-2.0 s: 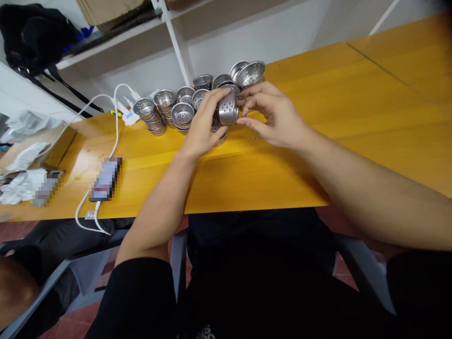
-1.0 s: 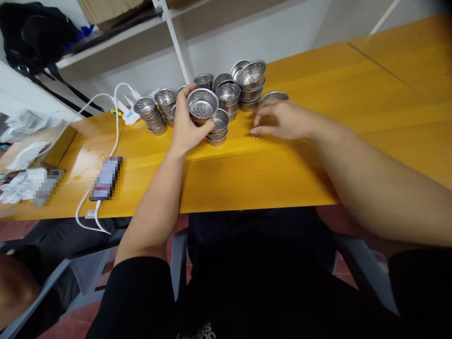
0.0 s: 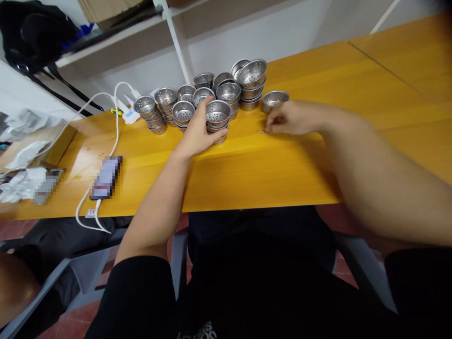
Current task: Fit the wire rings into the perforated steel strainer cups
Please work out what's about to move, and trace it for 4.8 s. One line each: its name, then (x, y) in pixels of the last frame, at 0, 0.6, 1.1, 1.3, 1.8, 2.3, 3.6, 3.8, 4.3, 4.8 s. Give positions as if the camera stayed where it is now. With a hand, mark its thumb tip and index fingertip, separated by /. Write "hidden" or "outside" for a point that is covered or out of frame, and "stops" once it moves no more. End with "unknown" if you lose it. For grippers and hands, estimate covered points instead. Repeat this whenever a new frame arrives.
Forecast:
perforated steel strainer cup: (275, 101) (272, 101) (253, 79) (235, 102) (236, 104) (241, 109) (227, 103) (226, 104) (229, 105) (230, 105)
stack of steel strainer cups: (218, 132) (226, 131) (225, 131) (225, 131) (225, 131) (225, 131) (226, 127) (226, 125) (228, 128) (230, 124)
left hand: (223, 132)/(214, 96) (231, 129)/(216, 91) (237, 126)/(218, 77) (239, 127)/(231, 84) (235, 127)/(231, 84) (237, 134)/(237, 90) (234, 119)/(215, 86) (239, 125)/(221, 91) (235, 128)/(226, 108) (238, 134)/(226, 108)
right hand: (267, 130)/(269, 133) (266, 112)/(267, 109) (249, 103)/(247, 104) (230, 130)/(224, 126) (243, 124)/(235, 113) (249, 125)/(247, 124) (259, 127)/(264, 119) (245, 121)/(239, 84) (226, 128)/(216, 116) (226, 135)/(218, 95)

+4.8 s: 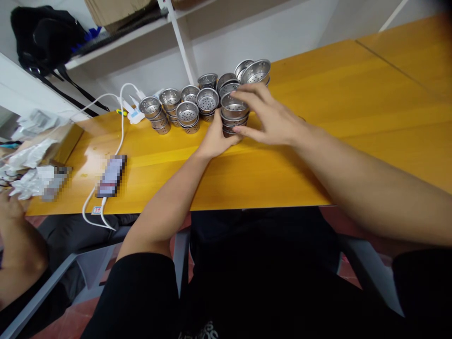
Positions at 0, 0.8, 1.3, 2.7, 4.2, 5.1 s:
perforated steel strainer cup: (234, 105) hidden hidden (128, 121) stops
stack of steel strainer cups: (234, 124) hidden hidden (143, 134) stops
stack of steel strainer cups: (155, 115) (155, 115) (155, 115) (188, 136) (201, 149) hidden
perforated steel strainer cup: hidden hidden hidden hidden (206, 123) (222, 131)
right hand: (230, 134)/(223, 95) (248, 113)/(240, 92) (251, 114)/(246, 104) (248, 116)/(239, 103) (241, 125)/(239, 117) (229, 145)/(233, 138)

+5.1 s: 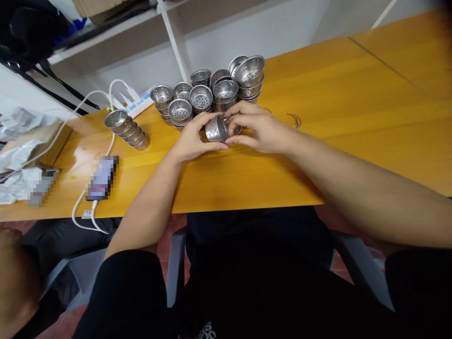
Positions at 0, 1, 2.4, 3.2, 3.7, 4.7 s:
perforated steel strainer cup: (216, 130) (206, 130) hidden (221, 142) (221, 142) hidden
perforated steel strainer cup: (234, 129) (234, 129) (221, 132) (213, 127) (213, 132) (215, 132)
left hand: (229, 151)/(224, 116) (208, 141)/(205, 121) (232, 149)/(227, 116) (223, 142)/(213, 111) (216, 147)/(216, 117) (224, 146)/(220, 120)
right hand: (223, 145)/(227, 138) (283, 125)/(287, 128) (226, 151)/(228, 141) (237, 116)/(243, 111) unknown

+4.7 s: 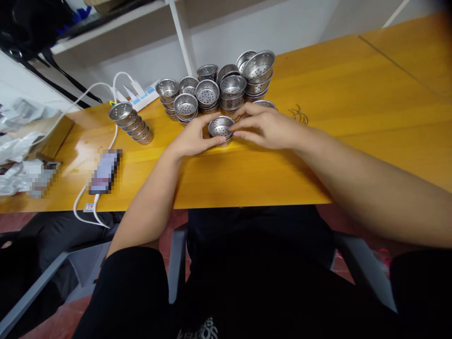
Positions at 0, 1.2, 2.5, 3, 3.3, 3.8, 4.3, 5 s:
perforated steel strainer cup: (264, 105) (225, 123) (216, 117) (220, 118) (224, 118) stops
perforated steel strainer cup: hidden hidden hidden hidden (197, 144) (200, 130) (219, 123) (220, 122)
left hand: (229, 143)/(225, 117) (237, 142)/(234, 103) (224, 133)/(215, 101) (226, 131)/(223, 107) (220, 147)/(210, 108) (204, 149)/(203, 121) (228, 148)/(225, 107) (227, 147)/(223, 105)
right hand: (234, 135)/(224, 132) (235, 139)/(235, 133) (259, 122)/(261, 117) (230, 140)/(217, 130) (231, 142)/(218, 127) (232, 138)/(220, 115) (228, 146)/(216, 141) (233, 142)/(230, 134)

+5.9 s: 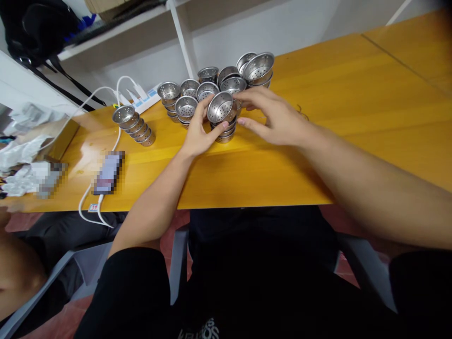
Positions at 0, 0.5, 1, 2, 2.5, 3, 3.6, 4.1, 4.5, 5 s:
stack of steel strainer cups: (225, 133) (225, 133) (225, 133) (225, 133) (225, 133) (225, 133) (225, 133) (225, 133) (225, 133) (214, 129)
perforated steel strainer cup: (186, 107) (186, 107) (186, 107) (187, 108) (216, 105) (226, 114) (208, 97) (215, 101) (220, 105) (211, 112)
left hand: (229, 124)/(222, 94) (225, 127)/(218, 95) (225, 129)/(220, 97) (199, 114)/(179, 93) (225, 127)/(205, 80) (230, 133)/(230, 91) (220, 117)/(193, 71) unknown
right hand: (238, 126)/(229, 99) (235, 121)/(224, 114) (235, 119)/(225, 115) (237, 120)/(230, 107) (232, 133)/(217, 105) (234, 133)/(232, 121) (244, 114)/(250, 109) (243, 124)/(241, 106) (226, 132)/(216, 109) (227, 142)/(215, 105)

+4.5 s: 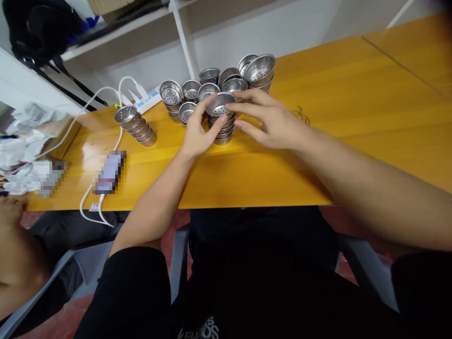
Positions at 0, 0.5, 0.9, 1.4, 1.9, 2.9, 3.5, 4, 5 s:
stack of steel strainer cups: (222, 129) (215, 130) (173, 133) (157, 123) (151, 124) stops
perforated steel strainer cup: (221, 105) (212, 112) (165, 118) (146, 109) (140, 109) stops
perforated steel strainer cup: (187, 113) (187, 113) (187, 113) (187, 113) (187, 113) (214, 136) (221, 127) (222, 128) (196, 129)
perforated steel strainer cup: hidden hidden (191, 125) (191, 125) (191, 125) (216, 147) (219, 144) stops
left hand: (222, 121)/(218, 96) (222, 131)/(212, 96) (180, 130)/(172, 106) (151, 123)/(151, 99) (144, 126)/(145, 97) (219, 155)/(214, 121) (232, 145)/(223, 112) (233, 148)/(226, 114) (198, 139)/(194, 121)
right hand: (227, 132)/(217, 109) (228, 142)/(216, 106) (233, 137)/(222, 111) (235, 136)/(223, 114) (235, 137)/(224, 116) (232, 140)/(221, 120) (223, 148)/(219, 139) (222, 146)/(221, 132) (256, 133)/(265, 124)

